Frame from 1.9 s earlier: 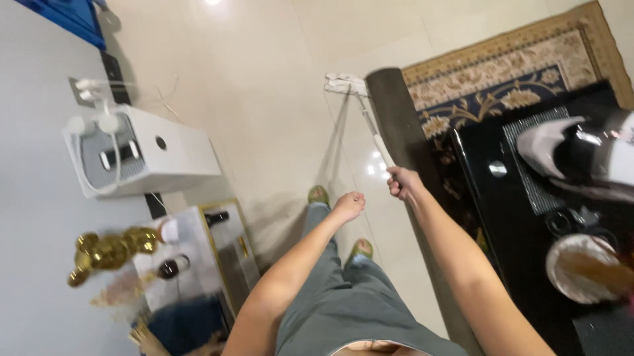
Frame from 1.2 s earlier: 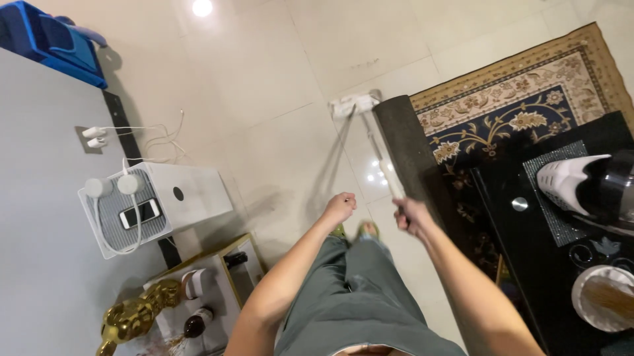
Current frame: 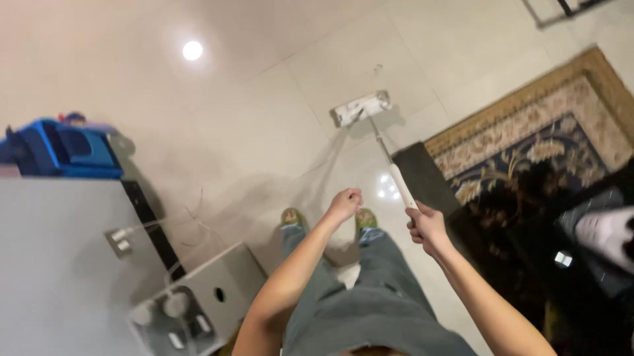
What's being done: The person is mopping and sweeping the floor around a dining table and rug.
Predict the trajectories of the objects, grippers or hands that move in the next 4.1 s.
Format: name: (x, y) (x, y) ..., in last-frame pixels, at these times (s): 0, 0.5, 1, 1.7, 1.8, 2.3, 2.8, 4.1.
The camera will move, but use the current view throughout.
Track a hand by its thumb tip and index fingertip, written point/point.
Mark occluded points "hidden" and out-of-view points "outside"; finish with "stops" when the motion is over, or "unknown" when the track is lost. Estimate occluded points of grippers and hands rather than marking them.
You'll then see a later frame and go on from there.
white flat mop with metal handle: (381, 144) (346, 150) (357, 95) (346, 149) (340, 170) (330, 264) (346, 235) (340, 72)
left hand: (359, 192)/(363, 189) (334, 182)/(336, 176) (342, 138)/(348, 133) (293, 203)/(307, 212) (279, 221)/(292, 232) (262, 277)/(271, 288) (288, 240)/(289, 243) (293, 94)/(303, 102)
right hand: (408, 207)/(406, 199) (343, 198)/(340, 199) (348, 134)/(348, 136) (277, 199)/(277, 201) (260, 217)/(263, 216) (264, 278)/(260, 278) (288, 233)/(292, 242) (297, 95)/(297, 101)

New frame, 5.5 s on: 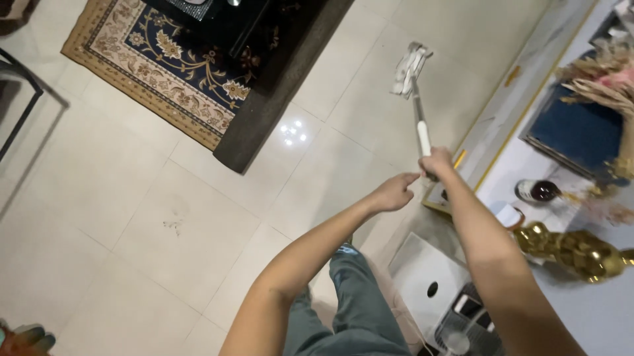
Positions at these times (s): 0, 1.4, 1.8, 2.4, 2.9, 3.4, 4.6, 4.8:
white flat mop with metal handle: (419, 111) (225, 275) (257, 276) (362, 226) (440, 115) (489, 44) (409, 77) (358, 129)
left hand: (410, 193)/(420, 172) (269, 301)/(273, 284) (309, 288)/(313, 275) (415, 260)/(417, 247) (454, 182)/(454, 177) (484, 115)/(483, 92) (458, 117)/(451, 123) (417, 152)/(412, 151)
right hand: (422, 162)/(423, 162) (263, 320)/(269, 314) (316, 337)/(302, 314) (420, 306)/(409, 282) (452, 175)/(450, 171) (482, 100)/(478, 99) (468, 122)/(465, 122) (426, 157)/(426, 161)

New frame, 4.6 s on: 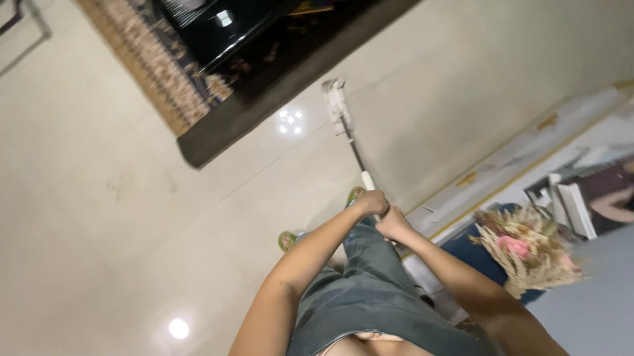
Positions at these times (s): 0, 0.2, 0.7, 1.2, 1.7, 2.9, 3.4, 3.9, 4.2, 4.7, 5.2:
white flat mop with metal handle: (356, 154) (293, 183) (219, 210) (141, 180) (140, 209) outside outside (21, 294) outside outside outside
left hand: (386, 206)/(380, 207) (339, 221)/(337, 218) (270, 230)/(277, 229) (192, 199)/(200, 191) (177, 216)/(186, 210) outside (29, 290)/(40, 286) (75, 300)/(84, 299) (6, 285)/(24, 280) outside outside
right hand: (380, 222)/(379, 219) (333, 237)/(334, 239) (256, 251)/(264, 255) (187, 203)/(189, 197) (178, 240)/(177, 236) outside outside (26, 337)/(23, 341) outside outside outside

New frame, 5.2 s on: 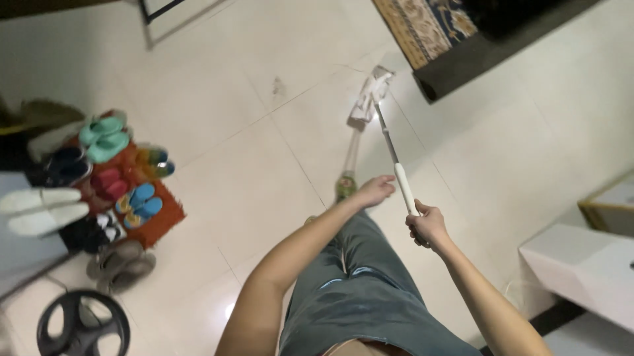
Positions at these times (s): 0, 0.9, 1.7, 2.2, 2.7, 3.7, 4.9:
white flat mop with metal handle: (390, 146) (356, 107) (275, 117) (353, 107) (328, 85) (316, 151) (333, 114)
left hand: (392, 187)/(393, 178) (375, 158)/(375, 151) (311, 169)/(316, 162) (367, 173)/(375, 162) (360, 144)/(363, 135) (321, 193)/(329, 187) (344, 186)/(351, 172)
right hand: (408, 219)/(410, 202) (368, 157)/(371, 155) (305, 180)/(310, 161) (371, 162)/(376, 153) (353, 143)/(357, 130) (332, 227)/(343, 207) (351, 170)/(353, 160)

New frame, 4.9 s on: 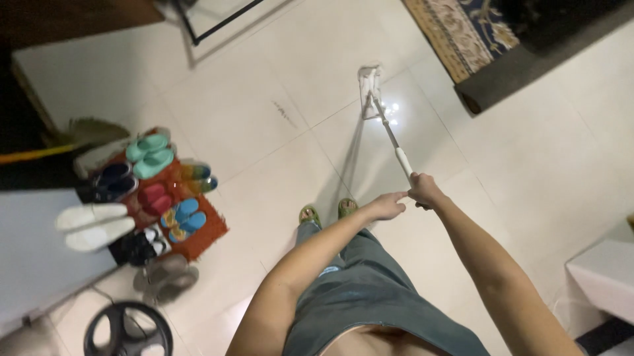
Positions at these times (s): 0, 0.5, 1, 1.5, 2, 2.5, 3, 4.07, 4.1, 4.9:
white flat mop with metal handle: (391, 135) (316, 157) (221, 117) (146, 64) (76, 57) outside outside outside outside outside
left hand: (404, 205)/(407, 190) (350, 175)/(351, 163) (259, 143)/(267, 137) (197, 79)/(192, 68) (96, 53)/(85, 46) (12, 70)/outside (17, 62)/(21, 53) (34, 81)/(38, 74) (33, 81)/(37, 75) (48, 91)/(52, 87)
right hand: (410, 190)/(412, 180) (352, 200)/(349, 197) (245, 142)/(250, 147) (164, 73)/(172, 77) (124, 70)/(130, 70) outside (37, 55)/(38, 59) (13, 55)/(17, 54) (17, 54)/(20, 53) outside

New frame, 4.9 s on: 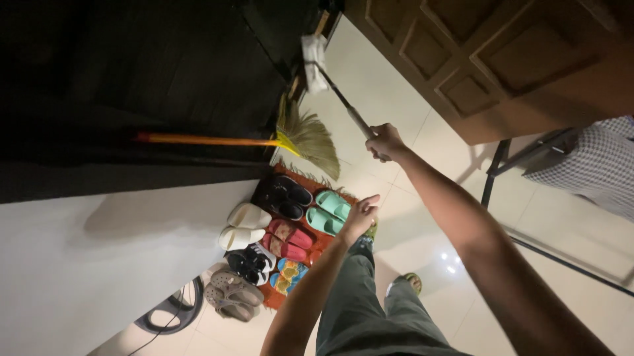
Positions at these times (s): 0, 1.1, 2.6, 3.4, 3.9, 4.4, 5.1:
white flat mop with metal handle: (345, 102) (360, 129) (333, 103) (462, 294) outside outside outside
left hand: (376, 204)/(379, 194) (382, 176)/(385, 162) (358, 172)/(364, 146) (460, 306)/(453, 308) outside outside outside
right hand: (367, 147)/(369, 145) (376, 159)/(378, 175) (353, 140)/(353, 140) outside outside outside outside

